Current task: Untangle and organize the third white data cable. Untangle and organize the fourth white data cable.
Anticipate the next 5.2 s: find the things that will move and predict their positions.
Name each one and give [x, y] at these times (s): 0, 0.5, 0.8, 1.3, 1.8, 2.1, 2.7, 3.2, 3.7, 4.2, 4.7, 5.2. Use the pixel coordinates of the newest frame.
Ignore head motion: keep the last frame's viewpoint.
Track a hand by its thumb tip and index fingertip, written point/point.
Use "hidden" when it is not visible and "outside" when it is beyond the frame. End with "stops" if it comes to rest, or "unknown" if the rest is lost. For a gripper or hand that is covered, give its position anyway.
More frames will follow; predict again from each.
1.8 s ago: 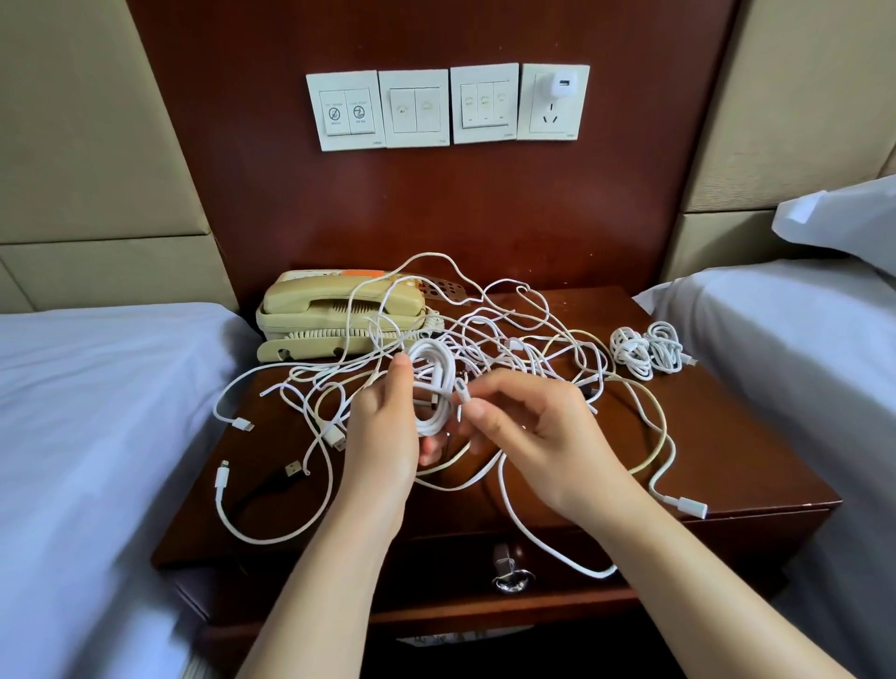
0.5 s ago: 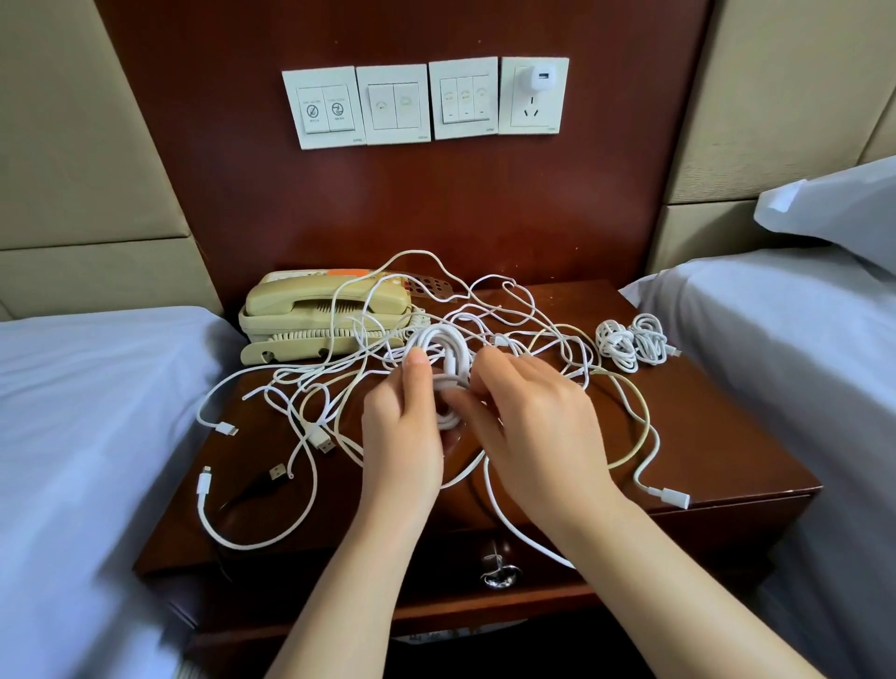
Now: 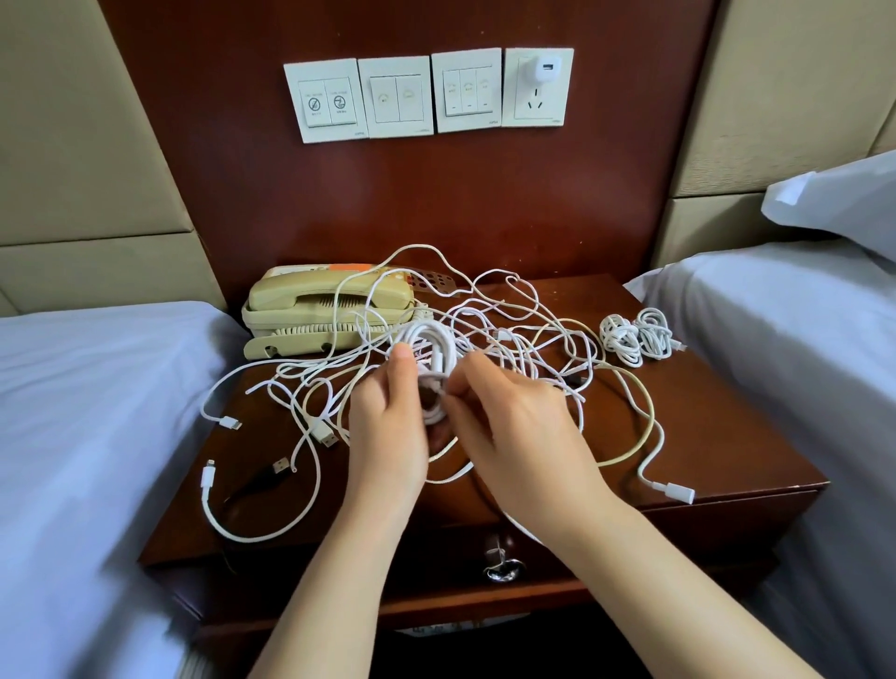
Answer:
white data cable: [428, 361] [449, 356] [451, 372] [470, 367] [627, 334] [704, 353] [691, 372] stops
yellowed white data cable: [645, 399] [645, 399] [645, 399] [645, 399] [645, 399] [645, 399] [645, 399] [608, 444] [455, 426] [440, 394] [470, 378] [459, 344]
left hand: [400, 337]/[442, 381] [434, 333]/[472, 368] [428, 343]/[467, 382] [444, 335]/[497, 380] [595, 357]/[603, 351] [685, 409]/[639, 363] [651, 418]/[636, 363] [540, 401]/[560, 388] [456, 427]/[437, 383] [474, 452]/[424, 381] [459, 377]/[455, 344] [376, 346]/[391, 393]
right hand: [449, 392]/[461, 399] [471, 367]/[487, 384] [459, 375]/[474, 381] [483, 378]/[490, 367] [638, 342]/[653, 342] [714, 358]/[730, 358] [711, 362]/[705, 358] [588, 415]/[581, 412] [473, 413]/[467, 396] [454, 393]/[445, 377] [484, 373]/[467, 372] [527, 352]/[519, 348]

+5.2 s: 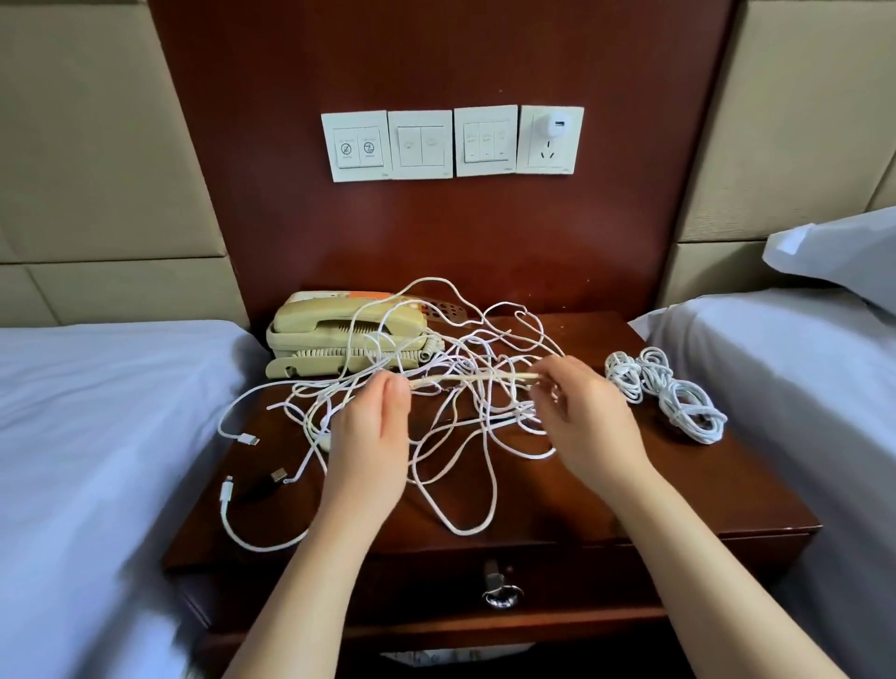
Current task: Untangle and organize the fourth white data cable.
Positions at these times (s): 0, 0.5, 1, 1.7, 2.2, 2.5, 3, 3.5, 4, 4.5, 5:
yellowed white data cable: [469, 377] [422, 361] [444, 346] [408, 355] [405, 289] [401, 264] [351, 359] [384, 358] [441, 321] [462, 335] [471, 383]
left hand: [392, 373]/[404, 418] [237, 377]/[268, 404] [260, 389]/[291, 402] [413, 369]/[421, 413] [290, 365]/[316, 383] [279, 374]/[303, 386] [398, 350]/[409, 371] [316, 355]/[339, 365] [323, 364]/[339, 368] [405, 369]/[400, 375] [399, 388]/[378, 370]
right hand: [532, 385]/[524, 380] [574, 366]/[568, 368] [591, 314]/[582, 315] [476, 355]/[478, 365] [540, 270]/[539, 275] [549, 268]/[555, 292] [400, 382]/[412, 391] [494, 373]/[510, 384] [555, 315]/[560, 339] [495, 376]/[482, 425] [477, 403]/[469, 445]

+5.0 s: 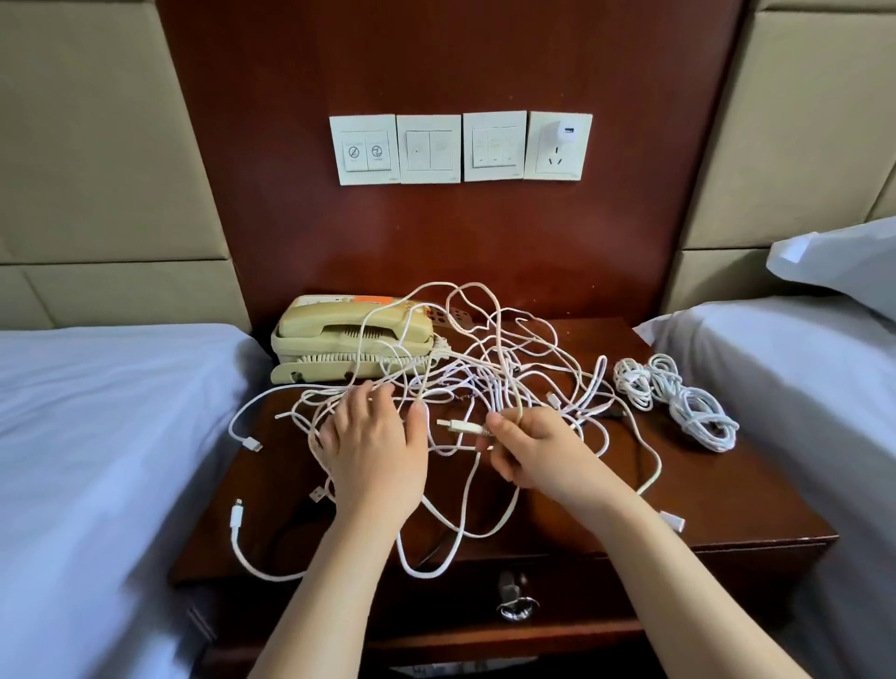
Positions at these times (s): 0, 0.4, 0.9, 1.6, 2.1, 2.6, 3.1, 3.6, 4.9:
yellowed white data cable: [496, 392] [495, 396] [491, 374] [427, 384] [432, 408] [396, 462] [437, 432] [465, 421] [459, 399]
left hand: [411, 395]/[388, 377] [424, 396]/[434, 448] [404, 410]/[416, 439] [389, 386]/[410, 414] [437, 389]/[427, 451] [365, 385]/[387, 393] [425, 408]/[439, 440] [469, 391]/[489, 450] [456, 387]/[471, 431]
right hand: [490, 411]/[483, 453] [467, 429]/[460, 452] [512, 377]/[513, 408] [423, 427]/[416, 391] [447, 405]/[446, 426] [408, 476]/[409, 489] [444, 404]/[455, 428] [467, 371]/[479, 409] [467, 381]/[472, 409]

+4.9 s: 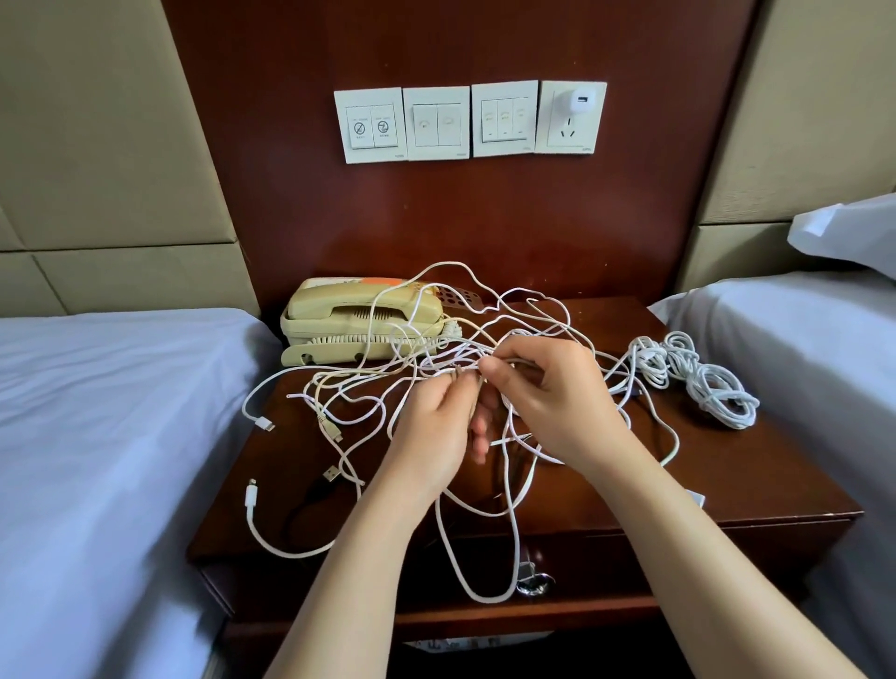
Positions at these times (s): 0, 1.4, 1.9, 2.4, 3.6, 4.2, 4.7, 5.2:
yellowed white data cable: [473, 375] [452, 378] [382, 396] [464, 420] [491, 330] [508, 336] [490, 406] [459, 424]
left hand: [469, 364]/[486, 408] [420, 347]/[435, 375] [347, 338]/[412, 368] [444, 347]/[500, 436] [409, 352]/[420, 403] [439, 359]/[447, 411] [490, 385]/[494, 434] [445, 365]/[463, 399]
right hand: [481, 358]/[486, 385] [445, 422]/[467, 451] [388, 456]/[424, 465] [460, 385]/[475, 402] [589, 321]/[587, 359] [576, 367]/[556, 364] [517, 377]/[532, 402] [483, 430]/[492, 451]

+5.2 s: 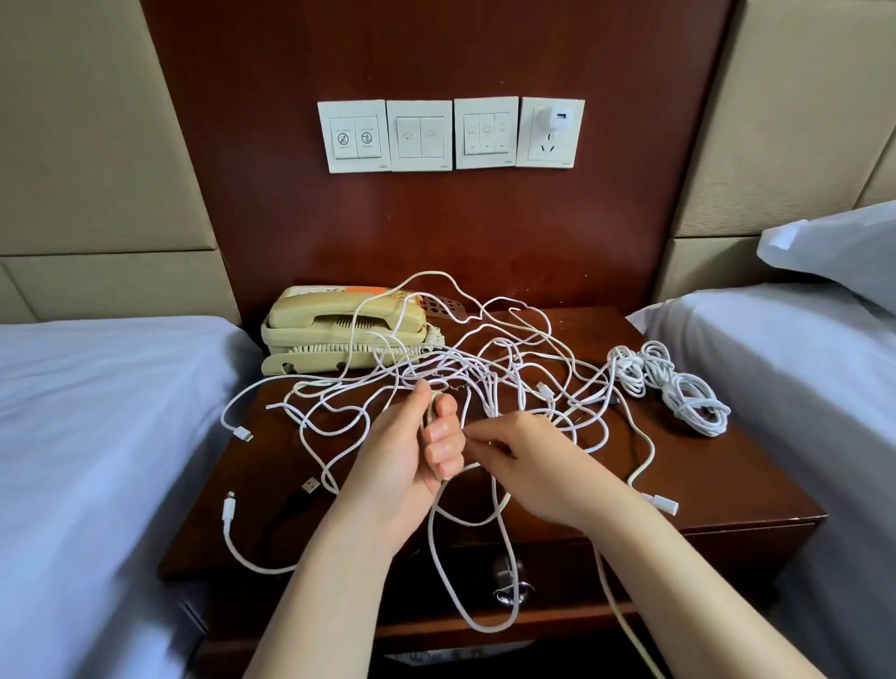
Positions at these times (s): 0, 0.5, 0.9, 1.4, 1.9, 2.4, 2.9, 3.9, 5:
yellowed white data cable: [440, 434] [415, 436] [464, 449] [485, 429] [426, 433] [482, 439] [479, 467] [453, 418] [443, 428]
left hand: [425, 375]/[443, 409] [395, 370]/[425, 398] [462, 397]/[485, 445] [467, 388]/[473, 429] [416, 383]/[440, 404] [473, 416]/[486, 455] [460, 410]/[455, 456] [406, 368]/[429, 436] [425, 367]/[417, 429]
right hand: [463, 439]/[472, 460] [438, 460]/[450, 491] [475, 398]/[478, 434] [485, 397]/[501, 442] [432, 464]/[449, 485] [473, 405]/[487, 423] [454, 428]/[469, 440] [474, 381]/[491, 440] [446, 429]/[462, 453]

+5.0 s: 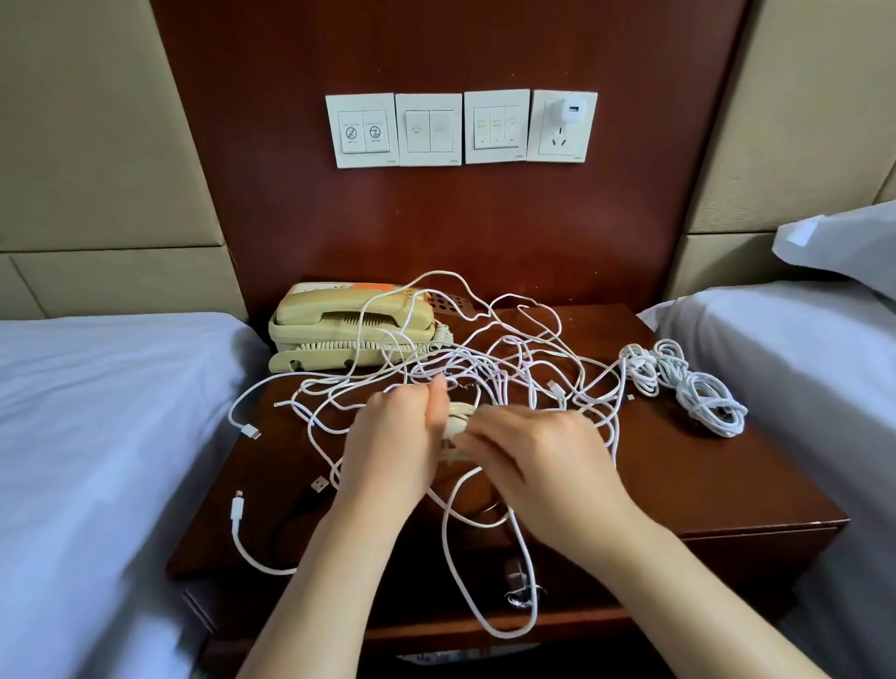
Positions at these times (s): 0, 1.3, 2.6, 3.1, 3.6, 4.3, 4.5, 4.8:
yellowed white data cable: [455, 427] [481, 390] [510, 429] [503, 436] [510, 437] [516, 446] [532, 460] [536, 457]
left hand: [436, 365]/[428, 428] [424, 351]/[440, 417] [499, 425]/[526, 422] [500, 427]/[522, 445] [516, 430]/[535, 455] [514, 426]/[524, 451] [526, 435]/[527, 440] [528, 451]/[533, 451]
right hand: [459, 429]/[475, 453] [488, 407]/[493, 415] [525, 428]/[539, 453] [535, 460]/[534, 461] [518, 464]/[526, 442] [528, 442]/[546, 462] [530, 439]/[544, 466] [530, 456]/[544, 477]

